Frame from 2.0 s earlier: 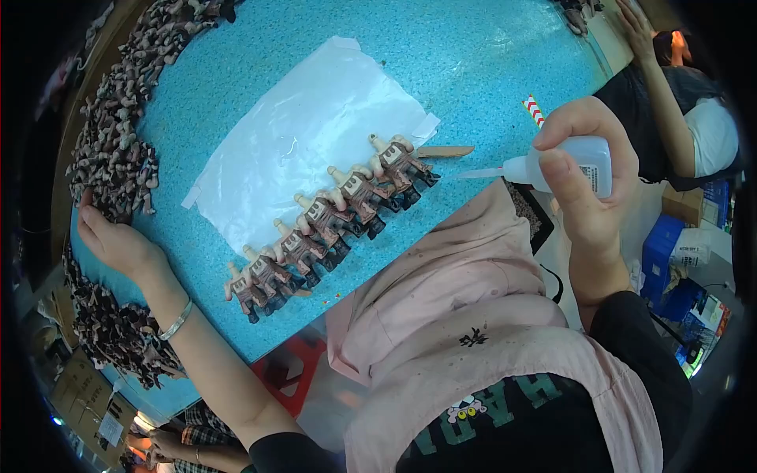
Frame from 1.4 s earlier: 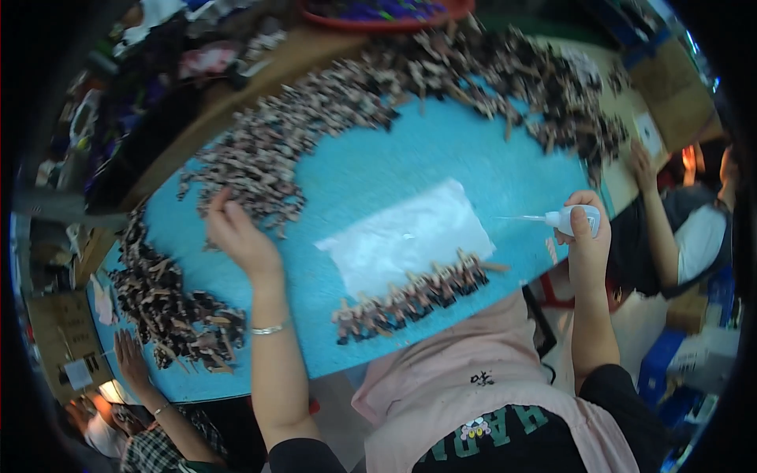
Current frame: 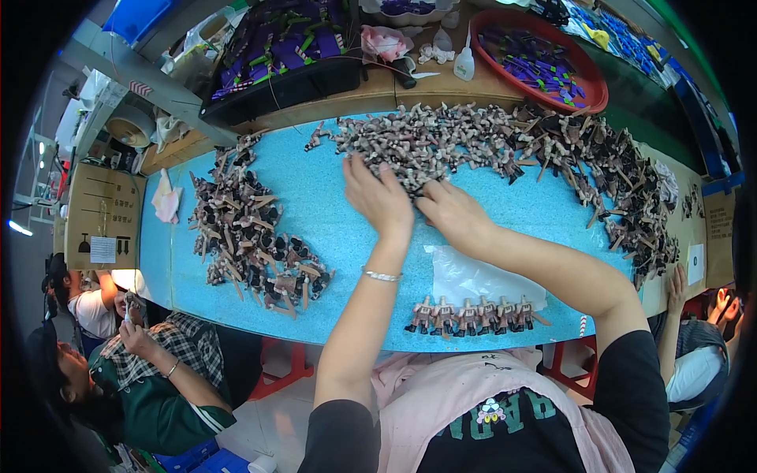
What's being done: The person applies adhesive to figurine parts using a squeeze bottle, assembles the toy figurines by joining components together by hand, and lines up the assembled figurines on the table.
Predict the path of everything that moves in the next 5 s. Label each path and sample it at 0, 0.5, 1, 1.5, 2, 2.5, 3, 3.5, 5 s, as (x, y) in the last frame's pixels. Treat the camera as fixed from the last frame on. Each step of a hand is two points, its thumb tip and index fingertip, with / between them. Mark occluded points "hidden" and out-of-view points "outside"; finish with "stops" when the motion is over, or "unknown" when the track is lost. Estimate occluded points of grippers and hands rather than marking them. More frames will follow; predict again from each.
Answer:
brown toy figurine body: (422, 316) (422, 316) (422, 316) (420, 316) (393, 341) (412, 355) (414, 355) (417, 358) (427, 364)
small figurine arms piece: hidden (511, 205) (521, 259) (521, 262) (478, 328) (420, 363) (419, 362) (420, 362) (422, 375)
pile of small figurine parts: (408, 144) (429, 153) (424, 160) (426, 175) stops
left hand: (384, 166)/(353, 152) (356, 145)/(324, 138) (362, 147)/(350, 133) (416, 338)/(424, 302) (390, 362)/(387, 326) (418, 378)/(411, 339) (421, 378)/(414, 343) (408, 360)/(413, 349) (432, 390)/(430, 352)
right hand: (432, 216)/(427, 209) (512, 210)/(510, 194) (516, 263)/(514, 252) (516, 267)/(515, 257) (491, 329)/(474, 319) (427, 372)/(419, 358) (426, 367)/(421, 353) (425, 367)/(422, 356) (432, 386)/(436, 358)

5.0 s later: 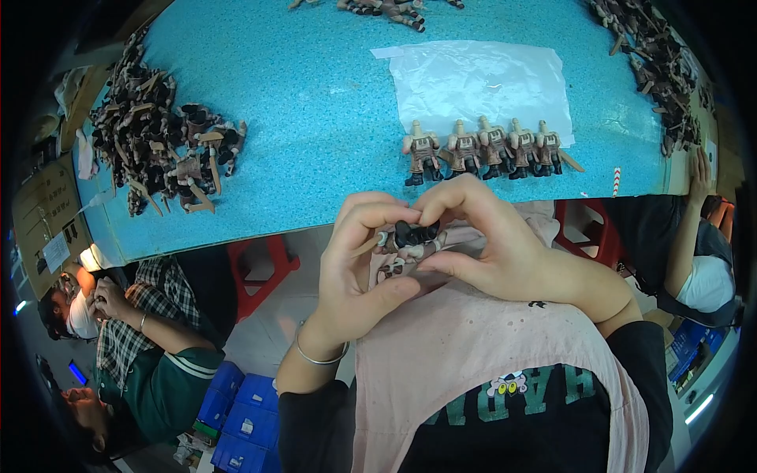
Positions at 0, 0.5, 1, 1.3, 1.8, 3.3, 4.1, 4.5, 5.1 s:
brown toy figurine body: (409, 240) (405, 244) (393, 208) (369, 210) (371, 215) hidden hidden hidden hidden
brown toy figurine body: (421, 154) (421, 154) (421, 154) (421, 154) (421, 154) (421, 154) (405, 220) stops
small figurine arms piece: (405, 259) (404, 261) (391, 229) (375, 230) (379, 230) hidden hidden hidden hidden
small figurine arms piece: hidden hidden hidden outside outside (537, 107) (417, 219) (415, 223) (414, 224)
left hand: (424, 286)/(410, 218) (432, 283)/(418, 230) (408, 253)/(393, 211) (395, 251)/(375, 209) (396, 261)/(378, 209) (243, 164)/(204, 136) (404, 244)/(389, 192) (411, 246)/(397, 199) (399, 228)/(395, 206)
right hand: (423, 275)/(423, 227) (429, 259)/(404, 217) (440, 171)/(418, 137) outside outside (551, 98)/(519, 92) (438, 228)/(419, 208) (427, 235)/(417, 214) (428, 236)/(415, 218)

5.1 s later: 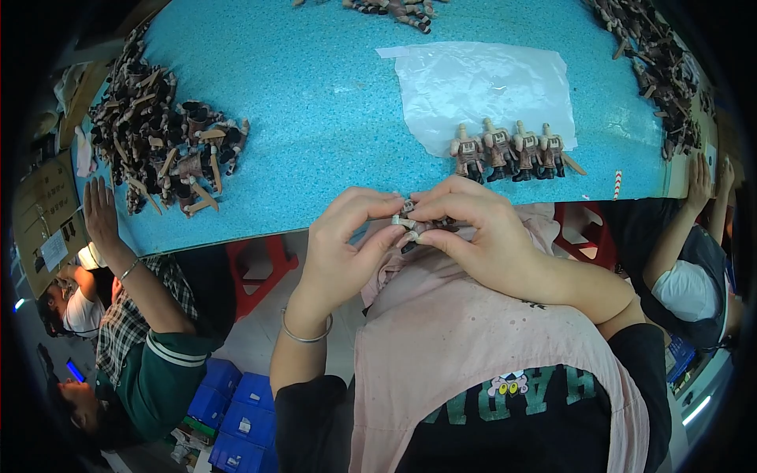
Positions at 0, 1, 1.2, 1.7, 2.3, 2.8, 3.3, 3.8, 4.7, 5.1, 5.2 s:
brown toy figurine body: (408, 221) (424, 250) (424, 249) (430, 257) (428, 243) (428, 259) (414, 221) (376, 216) hidden hidden hidden
small figurine arms piece: (415, 226) (412, 248) (415, 250) (422, 258) (416, 254) (421, 278) (414, 238) (387, 227) hidden hidden hidden
small figurine arms piece: hidden hidden hidden hidden hidden hidden hidden outside (518, 62) (517, 81) (527, 74)
left hand: (400, 229)/(396, 208) (404, 244)/(402, 211) (411, 250)/(409, 226) (417, 253)/(417, 238) (429, 268)/(392, 218) (451, 302)/(437, 239) (434, 264)/(412, 215) (400, 245)/(381, 210) (226, 161)/(184, 144) (462, 193)/(474, 132) (456, 190)/(469, 133)
right hand: (429, 238)/(417, 220) (439, 246)/(440, 256) (436, 249)/(442, 249) (443, 260)/(449, 254) (434, 267)/(431, 236) (444, 266)/(414, 227) (452, 157)/(425, 124) (441, 3)/outside (514, 66)/(513, 51) (508, 84)/(513, 72) (514, 79)/(517, 70)

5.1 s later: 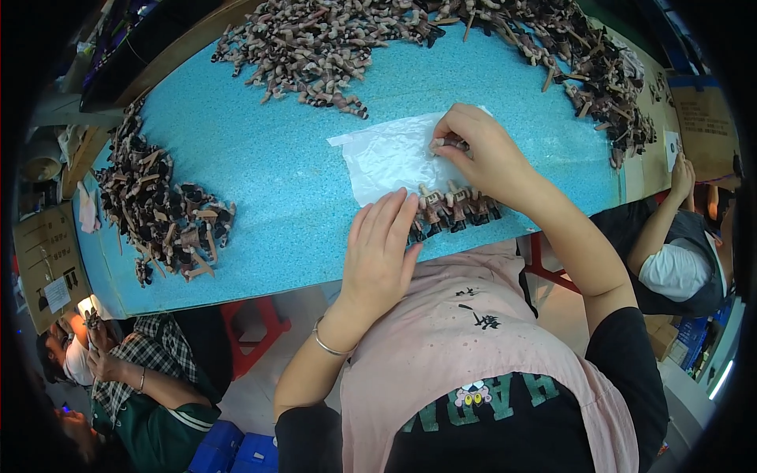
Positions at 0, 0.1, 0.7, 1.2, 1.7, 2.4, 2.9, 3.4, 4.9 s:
brown toy figurine body: (415, 223) (412, 226) (372, 270) (373, 274) (370, 272) (374, 273) (358, 270) (370, 291) (357, 268)
small figurine arms piece: (448, 143) (455, 135) (395, 261) (385, 261) (387, 274) (387, 272) (356, 264) (369, 287) (366, 286)
left hand: (415, 248)/(412, 198) (409, 246)/(410, 198) (394, 292)/(364, 230) (396, 292)/(366, 235) (397, 294)/(367, 236) (368, 275)/(366, 255) (346, 283)/(333, 266) (358, 277)/(360, 266) (380, 298)/(366, 265)
right hand: (441, 148)/(443, 136) (444, 143)/(446, 133) (403, 259)/(391, 254) (390, 266)/(376, 255) (396, 283)/(380, 267) (393, 285)/(381, 265) (393, 259)/(383, 247) (393, 289)/(401, 298) (389, 254)/(363, 232)

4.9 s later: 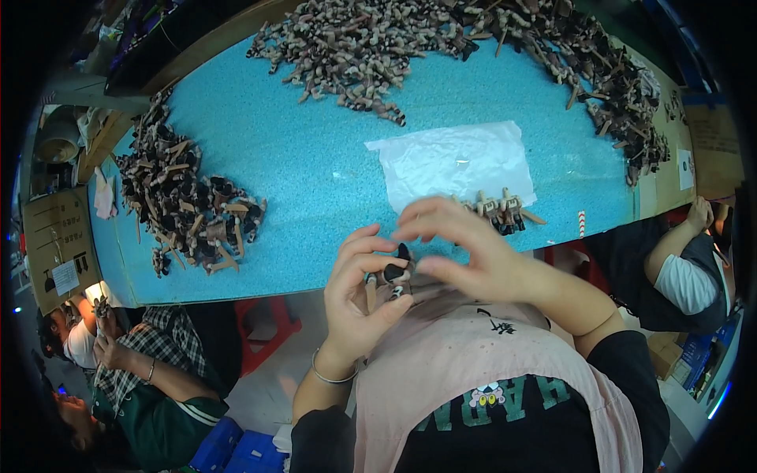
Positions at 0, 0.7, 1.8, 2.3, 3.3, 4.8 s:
brown toy figurine body: (395, 270) (361, 273) hidden hidden hidden hidden
brown toy figurine body: (487, 210) (487, 210) (487, 210) (422, 229) (421, 261) (424, 281)
small figurine arms piece: (399, 287) (365, 289) hidden hidden hidden hidden
small figurine arms piece: hidden (415, 78) (480, 154) (489, 180) (428, 261) (416, 282)
left hand: (412, 300)/(399, 267) (382, 307)/(365, 267) (437, 259)/(437, 211) (420, 256)/(411, 211) (425, 282)/(411, 243) (409, 273)/(411, 264)
right hand: (424, 258)/(402, 234) (410, 83)/(406, 71) (484, 159)/(481, 149) (494, 177)/(474, 176) (436, 270)/(429, 254) (433, 267)/(443, 287)

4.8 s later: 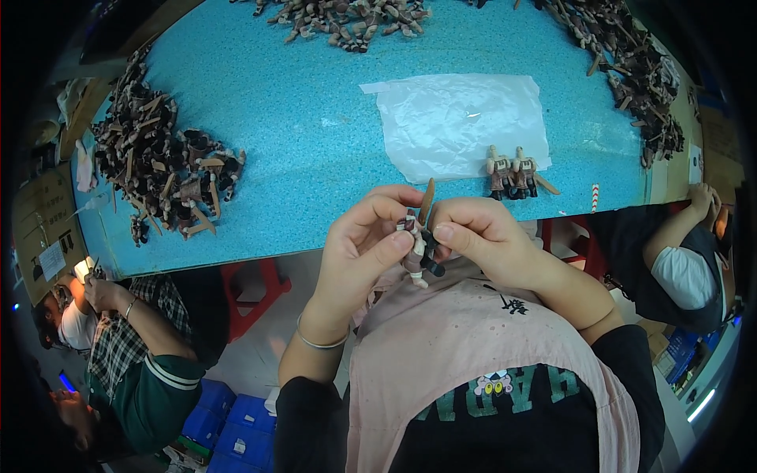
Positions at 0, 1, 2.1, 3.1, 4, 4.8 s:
brown toy figurine body: (422, 248) (413, 242) (364, 229) (101, 152) hidden hidden
brown toy figurine body: (498, 173) (498, 173) (498, 173) (498, 173) (478, 179) (423, 210)
small figurine arms piece: (413, 248) (413, 254) (377, 235) hidden hidden hidden
small figurine arms piece: hidden hidden (375, 22) (530, 114) (503, 100) (434, 210)
left hand: (405, 237)/(408, 227) (432, 277)/(423, 226) (386, 258)/(371, 219) (111, 137)/(98, 142) (465, 211)/(471, 158) (424, 232)/(413, 188)
right hand: (434, 231)/(444, 255) (427, 252)/(405, 210) (395, 27)/(368, 18) (527, 119)/(516, 88) (502, 109)/(495, 94) (442, 225)/(428, 205)

